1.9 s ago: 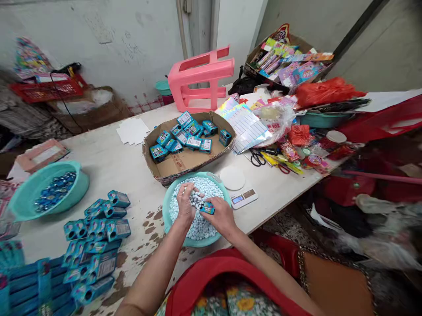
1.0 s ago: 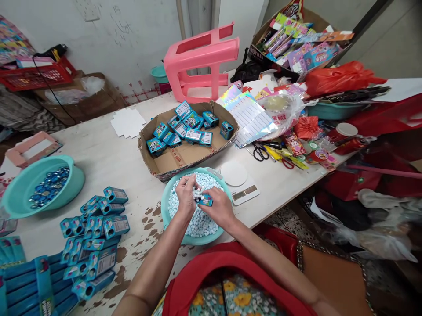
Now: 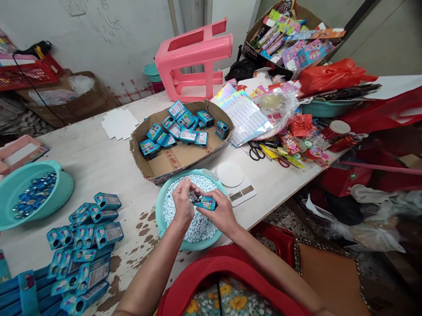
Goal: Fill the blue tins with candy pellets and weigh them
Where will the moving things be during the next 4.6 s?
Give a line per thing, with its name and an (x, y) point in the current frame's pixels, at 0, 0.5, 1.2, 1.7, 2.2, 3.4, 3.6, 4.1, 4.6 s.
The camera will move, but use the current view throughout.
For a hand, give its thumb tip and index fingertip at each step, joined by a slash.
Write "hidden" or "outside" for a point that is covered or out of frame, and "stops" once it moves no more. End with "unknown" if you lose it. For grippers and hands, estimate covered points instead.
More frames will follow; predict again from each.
blue candy tin: (206, 203) (207, 202) (206, 206) (203, 208) (203, 204) (236, 169) stops
blue candy tin: (189, 136) (189, 136) (189, 136) (189, 136) (189, 136) (198, 134) (199, 148) (217, 200) (231, 235)
left hand: (190, 178)/(195, 188) (182, 181)/(190, 184) (187, 188)/(188, 193) (186, 182)/(187, 192) (189, 178)/(191, 189) (194, 134)/(188, 131) (196, 151)/(194, 148) (214, 208)/(208, 190) (214, 190)/(213, 185)
right hand: (198, 207)/(201, 197) (202, 206)/(206, 195) (203, 210)/(204, 201) (199, 212)/(199, 202) (199, 208)/(199, 197) (243, 166)/(252, 157) (236, 175)/(242, 165) (215, 221)/(234, 191) (228, 236)/(230, 224)

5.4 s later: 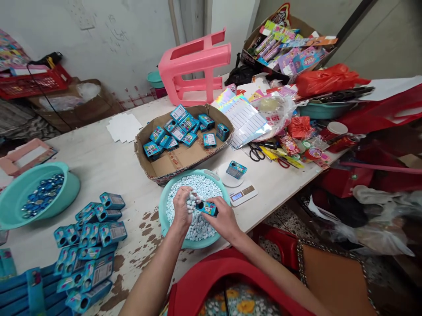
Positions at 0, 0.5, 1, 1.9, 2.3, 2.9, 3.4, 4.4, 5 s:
blue candy tin: (207, 208) (198, 204) (199, 200) (207, 198) (218, 192) (210, 199) (206, 198) (227, 194) (280, 200)
handful of pale blue candy pellets: (192, 202) (189, 197) (189, 195) hidden hidden (191, 195) (195, 193) (189, 197) hidden
left hand: (190, 189)/(191, 192) (187, 179)/(187, 188) (186, 179)/(187, 188) (190, 178)/(192, 184) (201, 189)/(198, 185) (190, 183)/(192, 188) (189, 177)/(190, 182) (193, 183)/(191, 188) (239, 163)/(235, 163)
right hand: (206, 212)/(205, 203) (198, 208)/(197, 199) (197, 207)/(197, 197) (202, 204)/(203, 195) (211, 204)/(215, 193) (206, 207)/(208, 198) (200, 206)/(202, 196) (211, 209)/(215, 196) (262, 210)/(266, 203)

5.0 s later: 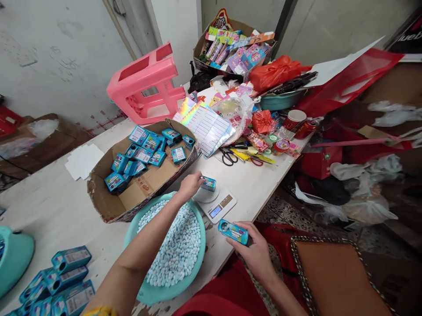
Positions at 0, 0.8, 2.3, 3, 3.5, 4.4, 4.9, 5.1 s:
blue candy tin: (234, 233) (250, 228) (243, 222) (243, 226) (249, 222) (245, 223) (245, 230) (248, 231)
handful of pale blue candy pellets: hidden hidden hidden (164, 219) (199, 172) hidden hidden hidden
right hand: (229, 237)/(233, 226) (246, 231)/(250, 222) (239, 225)/(244, 217) (239, 229)/(243, 220) (245, 225)/(250, 217) (241, 226)/(246, 218) (242, 234)/(246, 224) (244, 233)/(248, 224)

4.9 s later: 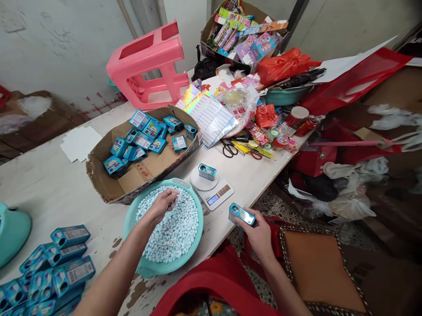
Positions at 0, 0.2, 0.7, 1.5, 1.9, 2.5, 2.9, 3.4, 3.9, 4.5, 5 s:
blue candy tin: (207, 172) (207, 172) (207, 172) (207, 172) (207, 172) (207, 172) (207, 172) (207, 172) (207, 172) (169, 176) (101, 257)
blue candy tin: (242, 215) (244, 217) (246, 214) (242, 217) (244, 221) (241, 221) (241, 222) (241, 218) (244, 217) (235, 199) (200, 210)
left hand: (180, 193)/(179, 195) (196, 178)/(194, 180) (206, 169)/(204, 166) (170, 216)/(169, 217) (173, 214)/(172, 216) (169, 214)/(170, 217) (168, 212)/(169, 213) (169, 220)/(171, 222) (180, 191)/(181, 193) (160, 183)/(161, 182) (93, 265)/(91, 266)
right hand: (238, 218)/(243, 210) (240, 217)/(245, 210) (244, 215)/(248, 208) (239, 222)/(243, 212) (241, 226)/(245, 217) (237, 227)/(242, 217) (237, 227)/(242, 218) (236, 223)/(241, 214) (240, 219)/(244, 211) (231, 201)/(235, 193) (189, 220)/(193, 206)

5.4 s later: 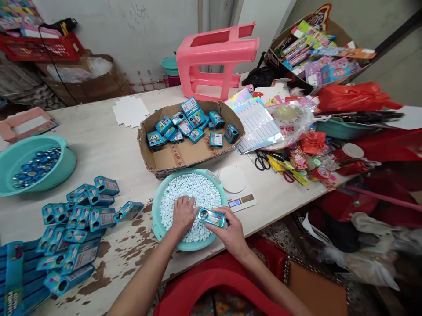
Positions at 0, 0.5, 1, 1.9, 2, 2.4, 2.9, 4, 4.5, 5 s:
blue candy tin: (212, 218) (209, 212) (207, 210) (238, 176) stops
blue candy tin: (216, 140) (216, 140) (216, 140) (211, 175) (210, 181) (207, 205) (214, 236) (203, 205) stops
handful of pale blue candy pellets: hidden (187, 201) (183, 197) hidden hidden hidden hidden (194, 196) (192, 195) (191, 192)
left hand: (196, 205)/(193, 203) (187, 184)/(189, 193) (182, 181)/(184, 192) unknown
right hand: (209, 224)/(213, 212) (208, 218)/(211, 207) (205, 215)/(209, 203) (245, 174)/(254, 165) (253, 172)/(263, 162) (214, 207)/(215, 187) (219, 231)/(221, 221) (199, 210)/(202, 201) (198, 207)/(202, 197) (197, 204)/(201, 194)

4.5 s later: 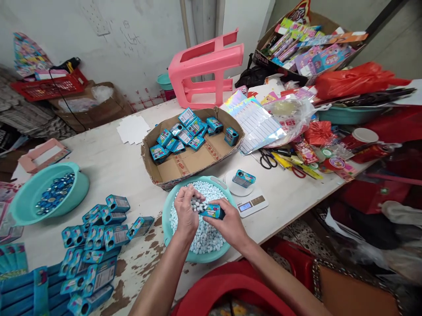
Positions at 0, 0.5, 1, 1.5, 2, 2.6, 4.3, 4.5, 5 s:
blue candy tin: (211, 212) (210, 208) (217, 212) (238, 216) (213, 224) (217, 221) (296, 205) (294, 194) (294, 193)
left hand: (193, 185)/(195, 195) (190, 182)/(193, 194) (189, 184)/(192, 193) (212, 203)/(209, 204) (196, 195)/(196, 198) (193, 190)/(193, 193) (198, 193)/(195, 195) (196, 188)/(195, 196) (194, 182)/(195, 192)
right hand: (205, 215)/(208, 205) (204, 213)/(206, 202) (212, 219)/(215, 206) (231, 224)/(236, 210) (209, 225)/(210, 214) (209, 221)/(212, 211) (291, 206)/(299, 204) (289, 196)/(301, 195) (240, 177)/(245, 169)

